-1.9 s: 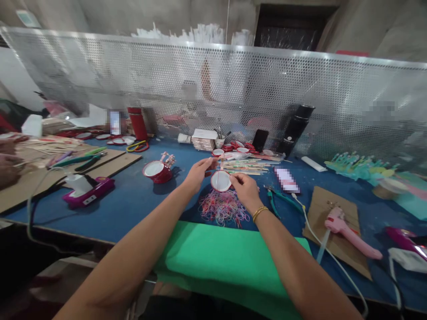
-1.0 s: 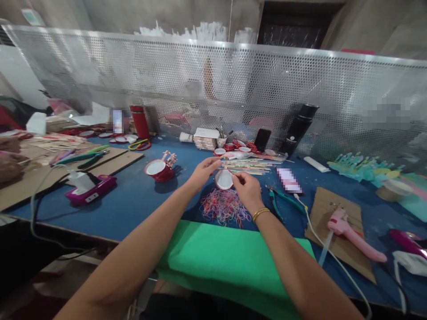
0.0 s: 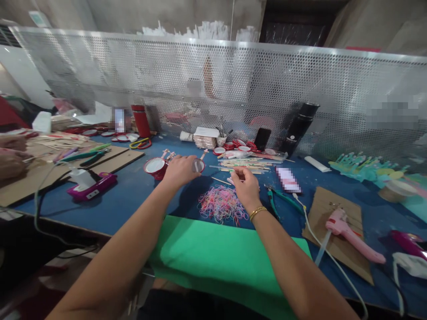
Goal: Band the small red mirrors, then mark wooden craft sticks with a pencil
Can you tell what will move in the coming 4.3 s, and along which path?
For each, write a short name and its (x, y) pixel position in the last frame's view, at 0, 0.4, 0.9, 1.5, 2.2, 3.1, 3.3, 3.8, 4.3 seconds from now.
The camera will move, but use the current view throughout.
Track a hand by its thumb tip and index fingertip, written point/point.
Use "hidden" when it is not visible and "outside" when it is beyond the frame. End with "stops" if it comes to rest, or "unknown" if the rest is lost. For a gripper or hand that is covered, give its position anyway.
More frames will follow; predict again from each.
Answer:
left hand: (201, 175)/(199, 162) (195, 175)/(191, 166) (200, 163)/(196, 160) (211, 163)/(208, 155) (216, 182)/(218, 183) (211, 180)/(216, 179) (208, 177)/(214, 175) (207, 179)/(214, 176) (213, 177)/(217, 174)
right hand: (233, 172)/(233, 170) (231, 174)/(231, 170) (229, 175)/(228, 171) (240, 168)/(239, 165) (243, 169)/(242, 167) (238, 182)/(233, 182) (234, 183)/(227, 182) (229, 186)/(222, 183) (218, 189)/(215, 190)

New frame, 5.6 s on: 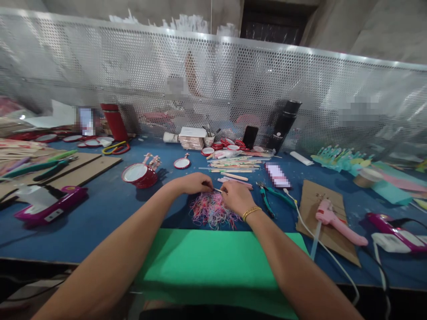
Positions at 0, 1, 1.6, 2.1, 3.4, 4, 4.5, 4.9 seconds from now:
thin wooden stick: (218, 189) hidden hidden (254, 191) stops
left hand: (209, 191)/(211, 192) (204, 176)/(212, 172) (209, 167)/(214, 168) (210, 152)/(239, 163) (212, 155)/(230, 150) (214, 162)/(211, 172) (223, 187)/(221, 182) (223, 187)/(221, 184)
right hand: (224, 192)/(222, 193) (247, 177)/(244, 180) (254, 186)/(256, 185) (222, 168)/(235, 159) (198, 175)/(212, 154) (241, 161)/(239, 169) (239, 146)/(236, 147) (228, 156)/(228, 153)

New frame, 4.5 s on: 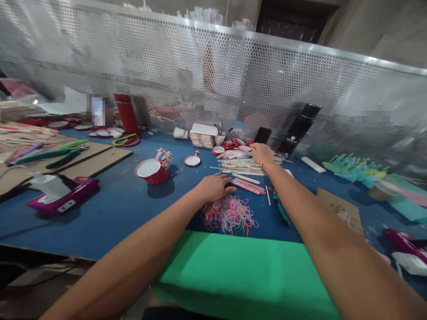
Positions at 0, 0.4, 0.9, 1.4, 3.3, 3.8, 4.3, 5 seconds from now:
clear plastic bag: hidden hidden (236, 148) (221, 153) (231, 145) (248, 135) (244, 141) (201, 120)
left hand: (235, 188)/(232, 183) (235, 188)/(232, 184) (233, 179)/(231, 174) (208, 146)/(218, 148) (217, 157)/(220, 140) (238, 177)/(251, 164) (225, 173)/(236, 167) (227, 184)/(229, 177)
right hand: (252, 147)/(248, 147) (239, 156)/(239, 152) (244, 144)/(242, 145) (229, 144)/(230, 142) (222, 156)/(222, 161) (235, 139)/(237, 144) (245, 149)/(251, 147) (210, 122)/(208, 115)

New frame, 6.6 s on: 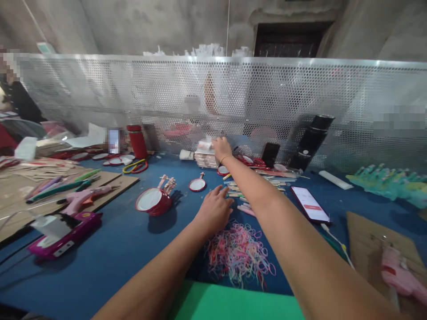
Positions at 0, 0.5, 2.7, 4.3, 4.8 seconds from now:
clear plastic bag: (206, 146) (255, 139) (297, 142) (284, 164) (294, 166)
left hand: (231, 210)/(233, 205) (236, 210)/(239, 204) stops
right hand: (214, 146)/(212, 143) (279, 140)/(277, 136) (272, 160)/(275, 158) (273, 161)/(282, 163) (267, 193)/(264, 193)

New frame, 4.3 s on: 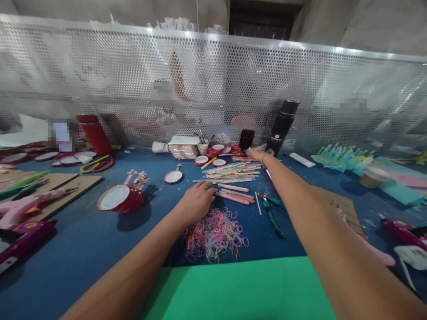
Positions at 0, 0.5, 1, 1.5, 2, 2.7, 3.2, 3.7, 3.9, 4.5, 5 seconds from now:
small round red mirror: (219, 163) (219, 163) (219, 163) (218, 164) (211, 187) (210, 188) (209, 188) (204, 188) (198, 186) (201, 191) (187, 189)
yellow pencil: (209, 163) (209, 163) (209, 163) (209, 163) (208, 164) hidden hidden (220, 161) stops
left hand: (213, 197)/(219, 192) (210, 194)/(216, 191) (199, 189)/(203, 187) (199, 190)/(203, 187) (207, 191)/(206, 193) (207, 192)/(206, 195) (204, 193)/(206, 194) (200, 191)/(203, 193) (195, 188)/(204, 191) (204, 183)/(208, 180) (197, 185)/(197, 179)
right hand: (248, 149)/(256, 150) (241, 179)/(239, 179) (239, 184)/(239, 187) (219, 163)/(221, 163) (213, 164)/(212, 165) (210, 163)/(216, 155) (208, 166)/(207, 163) (199, 167)/(196, 168) (201, 177)/(199, 183) (207, 188)/(207, 178) (176, 220)/(176, 206)

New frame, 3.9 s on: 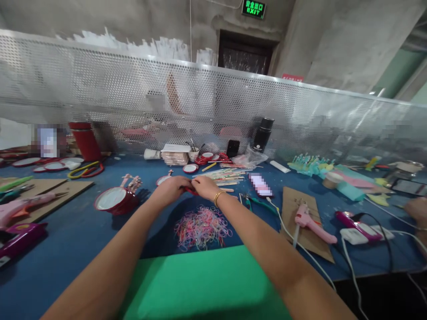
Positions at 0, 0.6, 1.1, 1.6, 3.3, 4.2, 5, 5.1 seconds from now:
small round red mirror: (189, 188) (193, 192) (180, 191) (180, 192) (202, 198) (184, 191) (179, 186) (178, 185)
left hand: (187, 190)/(195, 193) (196, 185)/(199, 183) (189, 187)/(189, 182) (181, 185)/(186, 182) (196, 183)/(207, 186) (192, 191)/(191, 184) (173, 177)/(183, 176) (171, 176)/(181, 175)
right hand: (192, 181)/(191, 187) (198, 189)/(198, 181) (171, 215)/(170, 205) (165, 222)/(169, 227) (155, 239)/(159, 237) (172, 240)/(177, 241) (245, 180)/(243, 184) (242, 182)/(241, 185)

